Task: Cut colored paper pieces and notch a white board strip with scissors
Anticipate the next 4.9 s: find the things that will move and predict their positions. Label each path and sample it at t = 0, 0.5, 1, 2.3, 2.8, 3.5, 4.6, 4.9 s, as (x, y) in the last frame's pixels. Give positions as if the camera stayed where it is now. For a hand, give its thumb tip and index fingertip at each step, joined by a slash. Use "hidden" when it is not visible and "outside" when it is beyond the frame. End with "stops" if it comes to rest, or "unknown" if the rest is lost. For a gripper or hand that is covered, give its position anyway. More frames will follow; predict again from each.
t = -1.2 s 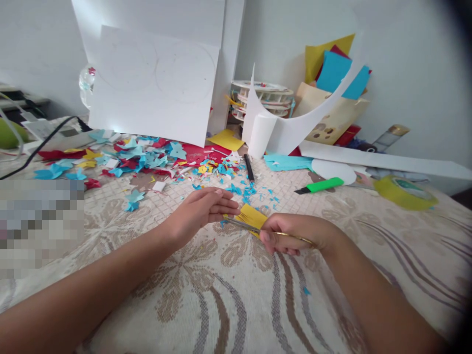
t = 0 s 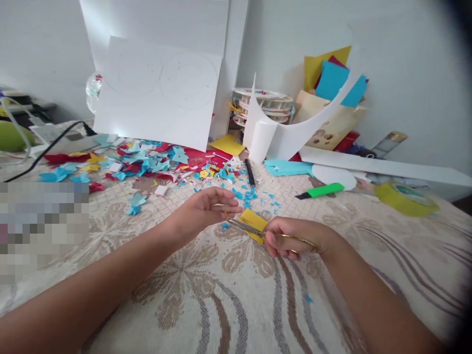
left hand: (233, 215)/(233, 199) (233, 221)/(236, 209) (232, 220)/(235, 220) (234, 228)/(236, 219) (235, 223)/(237, 222) (219, 199)/(219, 199) (187, 177)/(192, 176) (184, 176)/(184, 171)
right hand: (258, 239)/(276, 256) (262, 237)/(276, 257) (259, 238)/(276, 255) (260, 245)/(275, 256) (258, 247)/(275, 256) (255, 248)/(273, 255) (253, 242)/(271, 254) (252, 241)/(270, 255)

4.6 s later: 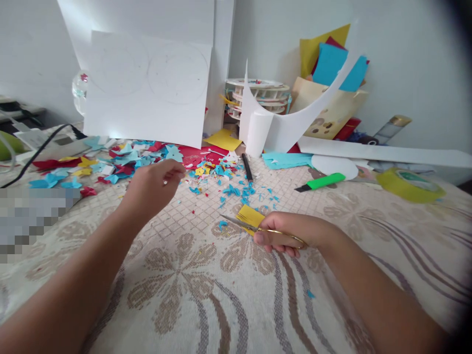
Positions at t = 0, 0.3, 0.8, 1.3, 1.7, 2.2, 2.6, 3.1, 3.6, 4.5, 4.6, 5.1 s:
gold-handled scissors: (259, 230) (259, 229) (265, 208) (257, 215) (258, 214) (265, 197) (262, 202) (269, 196) (260, 206) (238, 224) (239, 223) (262, 222)
fringed yellow paper square: (250, 218) (250, 218) (250, 218) (250, 222) (251, 223) (243, 212) (237, 216) (238, 208) (229, 204) (196, 183) (197, 184) (208, 191)
left hand: (180, 176)/(185, 175) (177, 176)/(177, 171) (189, 183)/(191, 184) (202, 193)/(205, 196) (207, 193)/(207, 196) (229, 218)/(234, 207) (231, 224)/(235, 213) (223, 205)/(228, 191) (229, 212)/(235, 210) (206, 185)/(203, 182) (208, 187)/(205, 184) (209, 201)/(208, 203)
right hand: (252, 241)/(271, 251) (250, 239)/(270, 252) (266, 214)/(271, 230) (250, 238)/(262, 215) (254, 235)/(260, 218) (247, 216)/(258, 208) (242, 221)/(253, 213) (244, 211)/(258, 206) (235, 220)/(247, 214) (224, 238)/(229, 224) (224, 237)/(227, 224) (253, 236)/(270, 234)

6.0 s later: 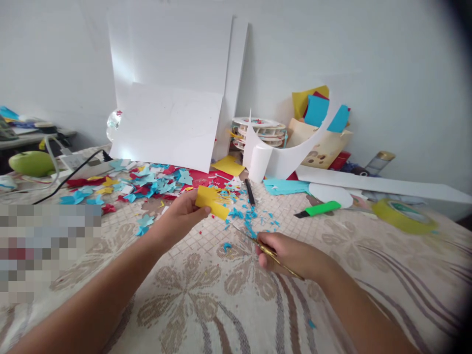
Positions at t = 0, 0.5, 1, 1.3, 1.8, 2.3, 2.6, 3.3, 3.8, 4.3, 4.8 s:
gold-handled scissors: (263, 248) (251, 251) (248, 249) (249, 249) (249, 250) (248, 250) (248, 248) stops
fringed yellow paper square: (213, 202) (217, 207) (214, 209) (215, 209) (218, 212) (218, 211) (217, 211) (218, 210) (220, 211) stops
left hand: (212, 210)/(215, 200) (215, 216)/(219, 206) (213, 219)/(219, 212) (214, 219)/(219, 210) (216, 220)/(222, 210) (217, 221)/(222, 212) (216, 219)/(221, 212) (217, 218)/(210, 227) (216, 218)/(209, 228) stops
right hand: (254, 261)/(262, 260) (242, 269)/(253, 263) (244, 264)/(251, 264) (245, 261)/(252, 263) (243, 262)/(254, 266) (246, 258)/(254, 265) (242, 258)/(250, 266) (240, 260)/(253, 264) (241, 262)/(258, 262) (241, 261)/(256, 264) (242, 258)/(253, 266)

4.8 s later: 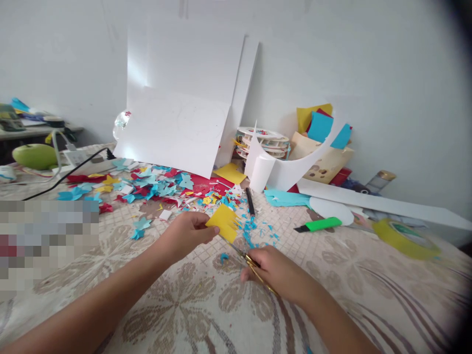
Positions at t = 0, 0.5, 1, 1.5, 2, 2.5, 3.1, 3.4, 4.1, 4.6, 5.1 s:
gold-handled scissors: (247, 259) (248, 259) (256, 262) (255, 260) stops
fringed yellow paper square: (223, 222) (224, 222) (216, 209) (222, 218) (222, 219) (223, 220) stops
left hand: (218, 229)/(210, 240) (220, 230)/(214, 240) (212, 217)/(214, 220) (220, 226)/(219, 230) (221, 227)/(221, 229) (221, 227)/(221, 231) (221, 228)/(221, 235) (222, 227)/(222, 235) (222, 227)/(220, 235) (223, 227)/(223, 234) (224, 229)/(225, 235)
right hand: (240, 271)/(251, 281) (239, 273)/(255, 282) (246, 275)/(264, 277) (246, 273)/(264, 275) (243, 278)/(264, 276) (243, 276)/(265, 276) (245, 274)/(261, 277) (244, 274)/(261, 280) (245, 272)/(258, 279) (244, 275)/(264, 275) (244, 277)/(266, 276)

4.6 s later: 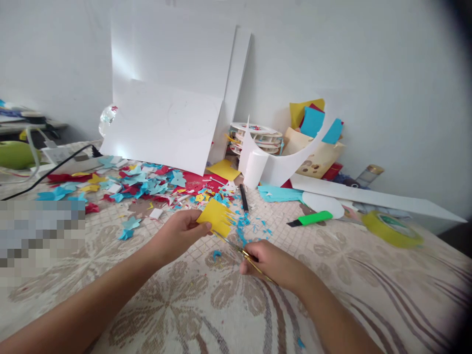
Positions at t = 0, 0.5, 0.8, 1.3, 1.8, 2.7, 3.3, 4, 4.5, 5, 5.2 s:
fringed yellow paper square: (215, 217) (217, 219) (217, 219) (217, 220) (220, 223) (219, 224) (207, 212) (210, 217) (213, 219) stops
left hand: (214, 224)/(215, 231) (216, 227)/(217, 232) (215, 227)/(215, 233) (210, 222)/(210, 232) (212, 225)/(207, 237) (211, 224)/(207, 236) (201, 214)/(195, 219) (206, 219)/(204, 221) (210, 222)/(204, 225) (212, 225)/(207, 229) (212, 224)/(208, 229)
right hand: (236, 272)/(257, 271) (236, 273)/(258, 271) (238, 269)/(252, 275) (237, 268)/(249, 278) (237, 276)/(259, 272) stops

